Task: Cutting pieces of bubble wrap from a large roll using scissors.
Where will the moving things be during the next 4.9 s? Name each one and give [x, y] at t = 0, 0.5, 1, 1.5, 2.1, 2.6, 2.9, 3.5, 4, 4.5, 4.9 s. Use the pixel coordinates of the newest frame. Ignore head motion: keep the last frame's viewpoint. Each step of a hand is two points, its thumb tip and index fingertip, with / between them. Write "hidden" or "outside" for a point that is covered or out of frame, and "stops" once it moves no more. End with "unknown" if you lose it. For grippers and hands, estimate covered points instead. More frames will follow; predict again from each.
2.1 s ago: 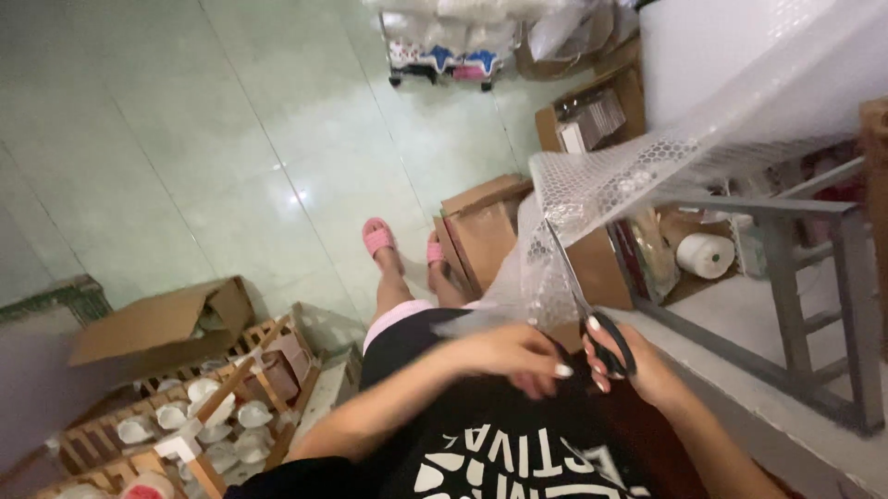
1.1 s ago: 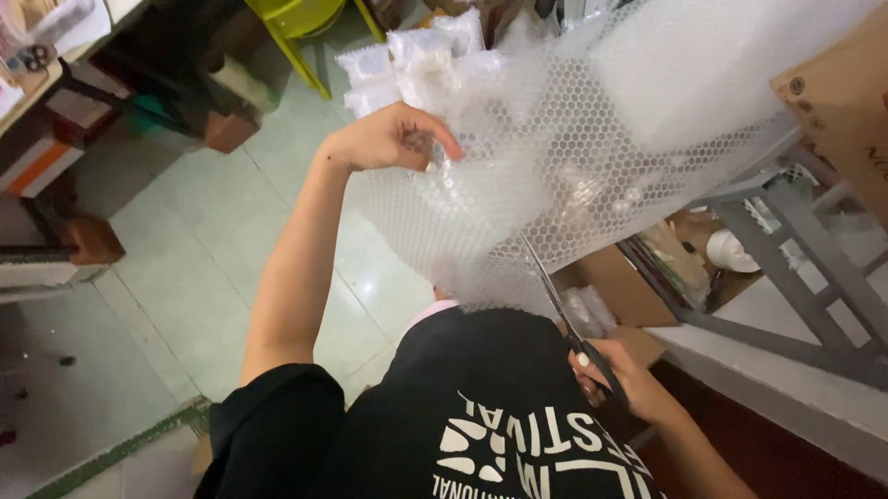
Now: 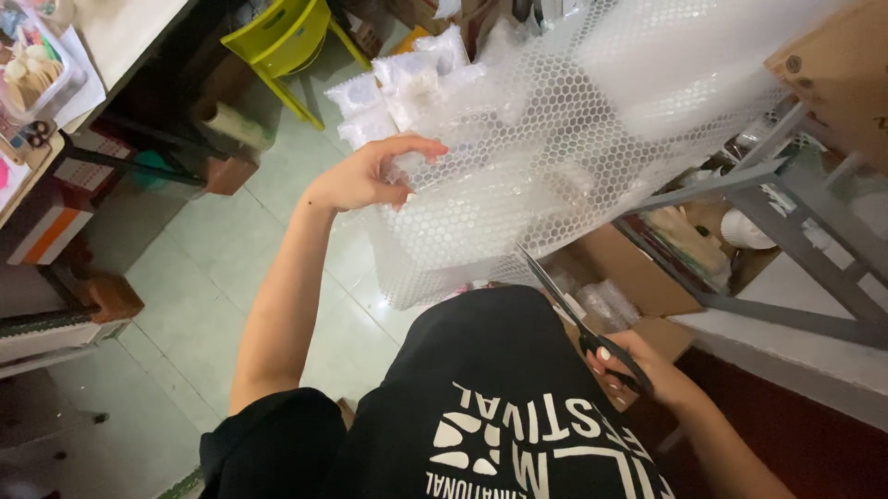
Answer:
black-handled scissors: [584, 333] [589, 332] [581, 313] [566, 327] [559, 325] [564, 329] [588, 338] [593, 329] [568, 307] [577, 309] [580, 311]
bubble wrap sheet: [451, 229] [449, 226] [446, 224] [444, 224] [464, 250] [465, 265] [485, 270] [452, 179] [454, 179] [443, 206] [445, 196]
left hand: [401, 196]/[444, 152] [405, 198]/[444, 154] [406, 204]/[446, 156] [383, 181]/[358, 161] [499, 252]/[527, 241] [515, 268]/[524, 273] [469, 234]/[452, 222] [439, 129]/[456, 114] [410, 155]/[467, 110] [403, 162]/[461, 113] [394, 160]/[454, 117]
right hand: [598, 351]/[606, 373] [604, 350]/[610, 375] [595, 331]/[599, 356] [559, 336]/[573, 356] [558, 343]/[562, 363] [565, 342]/[573, 371] [596, 355]/[603, 378] [595, 352]/[609, 373] [581, 325]/[573, 350] [594, 329]/[590, 352] [593, 331]/[594, 353]

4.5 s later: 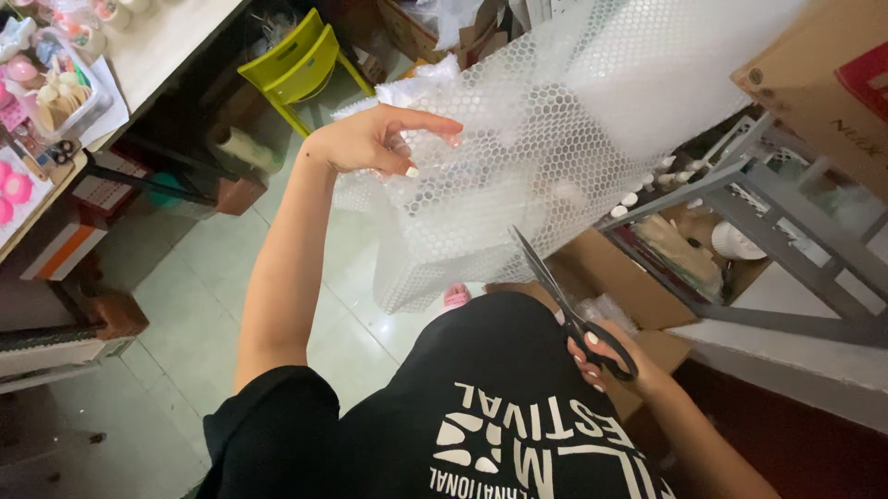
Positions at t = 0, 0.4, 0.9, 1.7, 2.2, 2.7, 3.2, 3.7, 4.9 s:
black-handled scissors: [572, 316] [575, 319] [560, 306] [571, 318] [575, 321] [566, 314] [528, 326] [534, 318] [524, 320]
bubble wrap sheet: [441, 215] [443, 205] [442, 197] [445, 210] [444, 209] [436, 213] [434, 246] [451, 252] [417, 243]
left hand: [403, 174]/[458, 129] [395, 172]/[451, 132] [396, 178]/[450, 132] [396, 182]/[450, 135] [393, 181]/[447, 135] [394, 186]/[444, 137] [397, 265]/[408, 274] [474, 257]/[521, 249] [486, 258]/[471, 244]
right hand: [588, 335]/[585, 359] [587, 339]/[590, 361] [572, 320]/[569, 348] [589, 336]/[585, 361] [590, 340]/[592, 365] [579, 330]/[586, 354] [524, 338]/[532, 361] [535, 341]/[544, 364] [521, 332]/[532, 359]

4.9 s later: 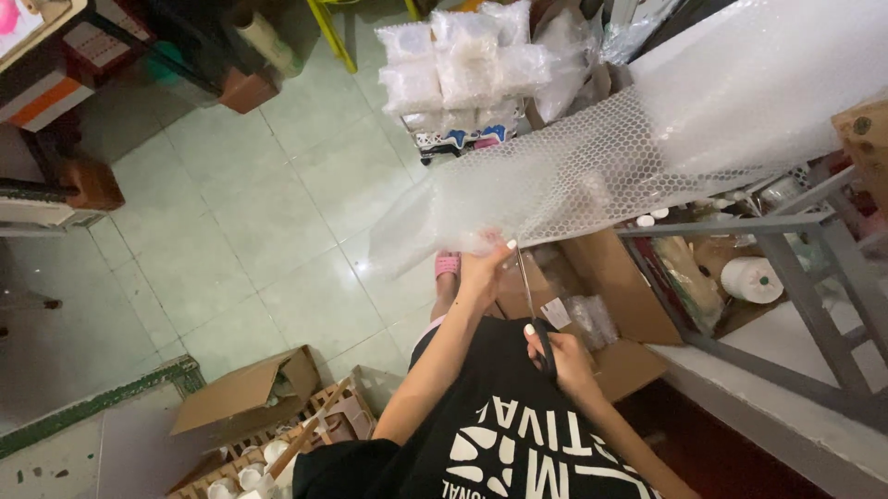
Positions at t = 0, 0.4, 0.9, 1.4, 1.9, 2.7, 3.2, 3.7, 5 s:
black-handled scissors: [536, 319] [532, 308] [521, 289] [516, 277] [547, 290] [578, 314] [583, 319] [577, 320] [581, 313]
bubble wrap sheet: [444, 215] [449, 230] [440, 230] [435, 210] [452, 205] [476, 199] [484, 199] [501, 201] [500, 203]
left hand: [512, 248]/[500, 230] [500, 249]/[492, 217] [494, 260]/[482, 218] [495, 267]/[479, 221] [358, 213]/[350, 203] [472, 186]/[534, 160] [471, 186]/[531, 162] [477, 202]/[538, 151] [473, 204]/[538, 153]
right hand: [530, 330]/[534, 359] [532, 315]/[526, 343] [523, 295]/[522, 325] [522, 276]/[514, 312] [549, 305]/[550, 326] [585, 336]/[578, 354] [589, 343]/[596, 363] [580, 344]/[583, 364] [594, 333]/[590, 357]

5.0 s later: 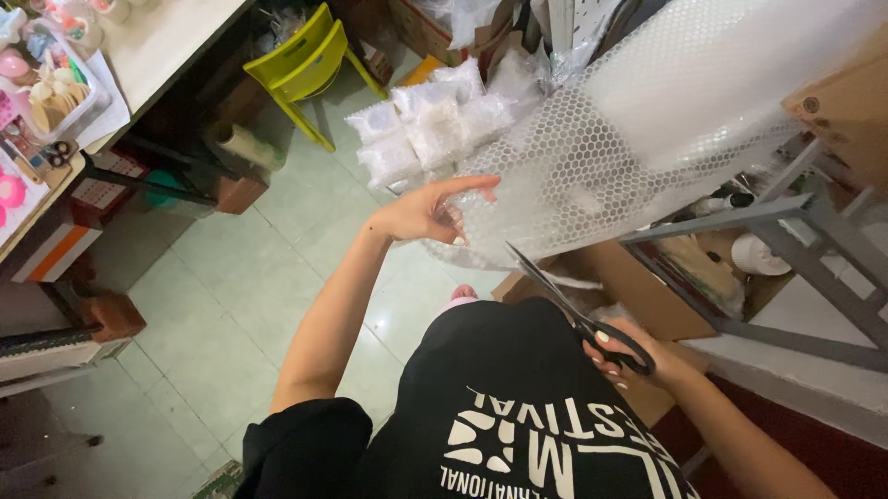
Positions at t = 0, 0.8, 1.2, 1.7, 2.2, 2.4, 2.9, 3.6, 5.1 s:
black-handled scissors: [583, 319] [580, 309] [573, 313] [517, 289] [523, 288] [520, 290] [510, 283] [498, 266] [96, 2]
bubble wrap sheet: [479, 233] [479, 234] [480, 237] [460, 217] [444, 198] [431, 192] [379, 212] [370, 227] [12, 91]
left hand: [452, 241]/[499, 181] [454, 245]/[505, 184] [452, 236]/[488, 172] [478, 242]/[557, 255] [479, 214]/[495, 208] [471, 207]/[476, 202] [430, 208]/[442, 211] [423, 222]/[431, 230] [9, 152]/outside
right hand: [600, 336]/[603, 361] [590, 325]/[599, 350] [575, 330]/[588, 347] [518, 302]/[522, 325] [526, 301]/[526, 324] [522, 301]/[525, 328] [520, 287]/[508, 323] [502, 264]/[503, 299] [98, 60]/[102, 53]

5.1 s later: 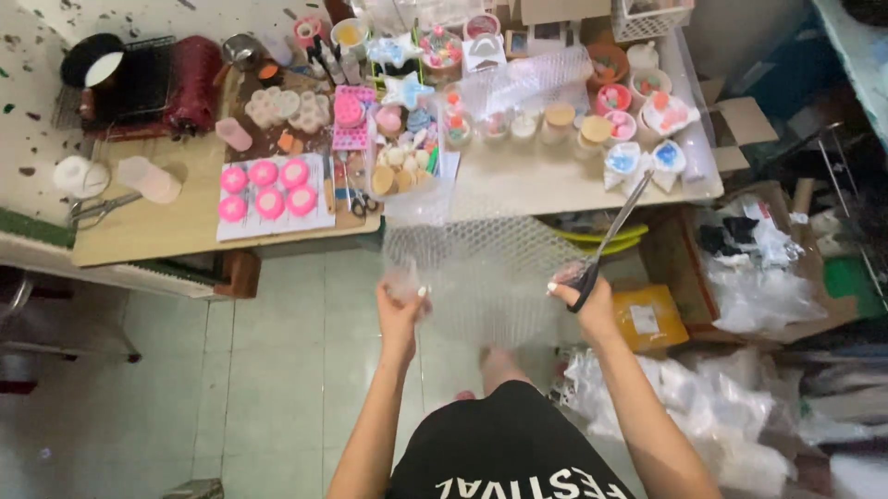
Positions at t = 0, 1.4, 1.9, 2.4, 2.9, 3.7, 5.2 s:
black-handled scissors: [597, 259] [603, 185] [644, 424] outside outside outside outside
bubble wrap sheet: [479, 277] [579, 79] stops
left hand: [423, 293]/[404, 277] [420, 174]/[429, 182] [533, 292]/[529, 289] outside outside outside outside
right hand: [553, 291]/[558, 285] [594, 198]/[591, 200] [624, 437]/[627, 443] outside outside outside outside

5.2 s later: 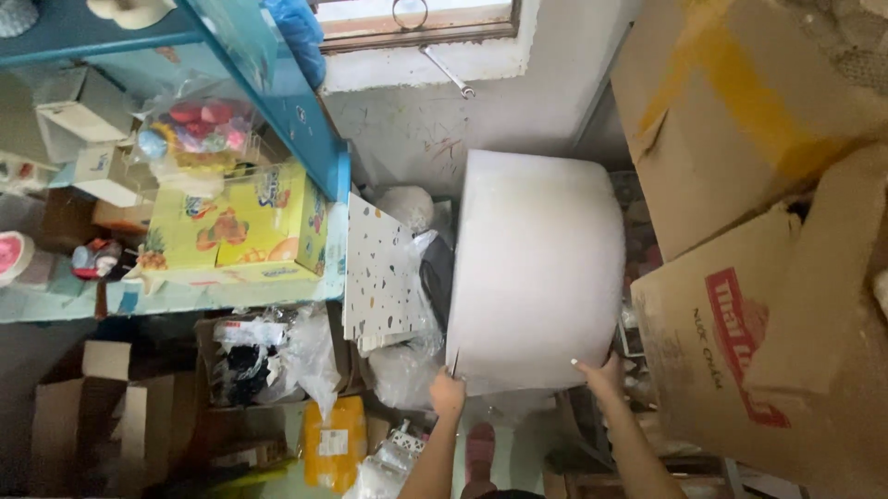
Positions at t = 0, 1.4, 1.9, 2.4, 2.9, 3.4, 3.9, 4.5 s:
black-handled scissors: [455, 366] outside outside outside outside outside outside outside
large bubble wrap roll: [536, 274] [565, 306] [576, 366] [577, 363] [578, 355] [575, 361] [583, 362] [580, 353]
left hand: [462, 377]/[445, 365] outside outside outside outside outside outside outside
right hand: [573, 357]/[613, 346] outside outside outside outside outside outside outside

